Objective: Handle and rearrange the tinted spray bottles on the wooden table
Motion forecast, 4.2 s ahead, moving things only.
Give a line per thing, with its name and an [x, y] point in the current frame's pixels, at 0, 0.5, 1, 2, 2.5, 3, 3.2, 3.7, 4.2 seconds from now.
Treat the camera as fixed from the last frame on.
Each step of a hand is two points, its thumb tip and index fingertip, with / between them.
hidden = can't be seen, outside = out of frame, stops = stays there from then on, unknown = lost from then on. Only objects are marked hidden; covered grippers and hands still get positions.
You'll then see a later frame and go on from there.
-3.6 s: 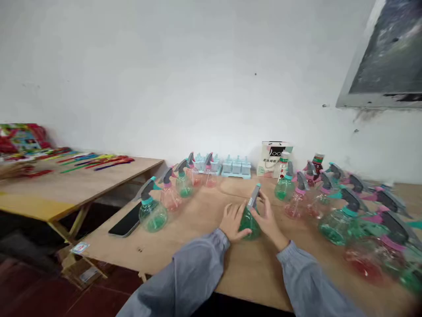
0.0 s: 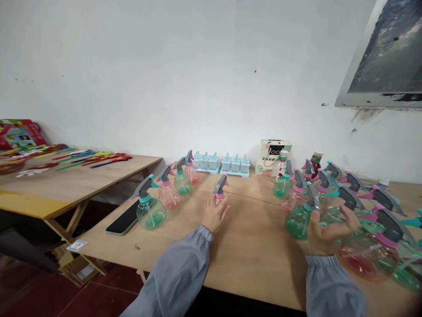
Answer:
pink spray bottle: [220, 201] [246, 225] [262, 235] [267, 249] [266, 254] [264, 258] [268, 248] [331, 254] [327, 250]
green spray bottle: [150, 210] [150, 210] [154, 210] [220, 203] [220, 203] [220, 203] [219, 203] [220, 204] [234, 216]
left hand: [227, 208]/[228, 198] [253, 250]/[257, 231] [167, 211]/[152, 203] [222, 208]/[214, 193] [222, 208]/[213, 192] [222, 208]/[213, 192] [222, 208]/[214, 192] [223, 208]/[213, 193] [237, 221]/[228, 203]
right hand: [304, 209]/[328, 202] [242, 217]/[247, 198] [267, 201]/[254, 198] [271, 205]/[261, 201] unknown

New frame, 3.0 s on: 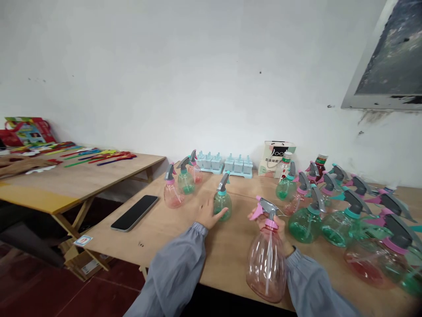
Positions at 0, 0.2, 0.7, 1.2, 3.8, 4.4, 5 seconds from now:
pink spray bottle: [267, 259] [271, 249] [335, 257] [331, 252] stops
green spray bottle: [222, 203] [222, 203] [222, 203] [236, 216] hidden [259, 195] [267, 183]
pink spray bottle: [173, 192] [173, 192] [173, 192] [173, 192] [207, 204] stops
left hand: [224, 207]/[216, 192] [225, 208]/[216, 192] [225, 208]/[215, 193] [240, 221]/[231, 203] [213, 204]/[207, 198] stops
right hand: [269, 210]/[259, 208] [285, 222]/[281, 221] [339, 238]/[339, 230] [267, 242]/[277, 219] unknown

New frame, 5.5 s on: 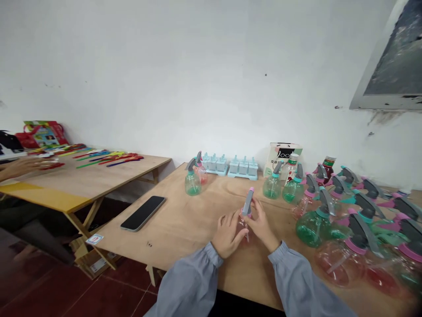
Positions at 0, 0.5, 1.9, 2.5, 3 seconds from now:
pink spray bottle: [246, 224] [257, 231] [253, 246] [255, 228] [283, 208]
green spray bottle: [193, 181] [196, 182] [217, 204] stops
left hand: [243, 227]/[241, 210] [203, 183]/[190, 176] [221, 206]/[210, 192] stops
right hand: [240, 212]/[245, 197] [263, 198]/[250, 197] [258, 208]/[255, 204] [265, 198]/[262, 200] [287, 192]/[287, 190]

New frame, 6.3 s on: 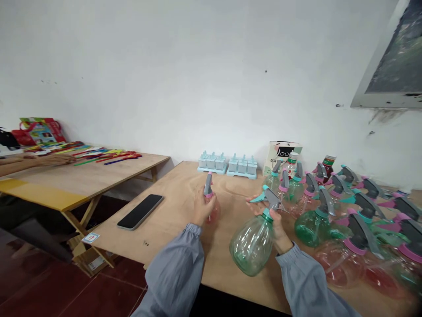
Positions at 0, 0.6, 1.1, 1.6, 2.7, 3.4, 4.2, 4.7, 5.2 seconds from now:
green spray bottle: [254, 241] [255, 233] [280, 226] [273, 220] [271, 220] [271, 220] [271, 220] [271, 220] [253, 227]
pink spray bottle: [210, 205] [211, 204] [213, 208] [225, 218] [226, 224] [199, 210] [199, 183] [199, 170] [199, 170]
left hand: [213, 194]/[212, 191] [213, 194]/[212, 190] [218, 196]/[217, 193] [221, 195]/[222, 190] [223, 195]/[222, 196] [212, 193]/[208, 182] unknown
right hand: [268, 204]/[251, 198] [264, 206]/[260, 197] [276, 212]/[296, 198] [264, 232]/[284, 213] [271, 259]/[281, 238] stops

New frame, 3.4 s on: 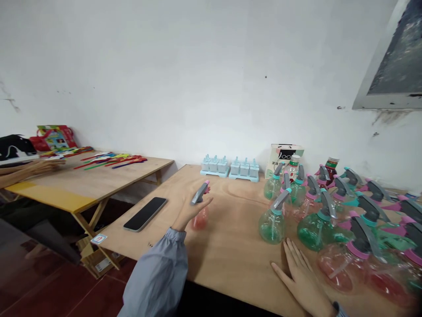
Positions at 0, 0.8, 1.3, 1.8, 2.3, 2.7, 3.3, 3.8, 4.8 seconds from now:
green spray bottle: [273, 223] [273, 223] [273, 223] [254, 230] [235, 243] [241, 241] [241, 244] [215, 214] [188, 184]
pink spray bottle: [200, 212] [200, 186] [200, 174] stops

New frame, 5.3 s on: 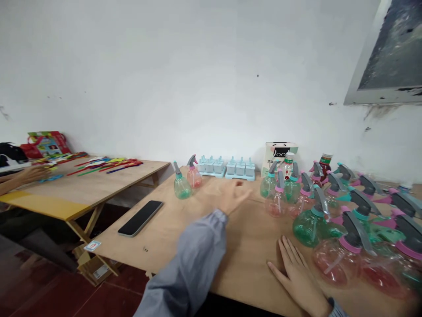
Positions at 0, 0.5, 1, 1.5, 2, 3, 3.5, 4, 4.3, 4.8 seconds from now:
green spray bottle: [268, 184] [268, 184] [268, 184] [268, 184] [268, 184] [268, 184] [268, 184] [271, 184] [269, 199] [226, 235]
pink spray bottle: [276, 200] [270, 208] [229, 226] [234, 238] [234, 239] [167, 204] [169, 197] stops
left hand: [250, 193]/[244, 185] [280, 196]/[278, 186] [221, 194]/[221, 198] [226, 195]/[233, 199] [228, 193]/[234, 201] [171, 187]/[167, 186] unknown

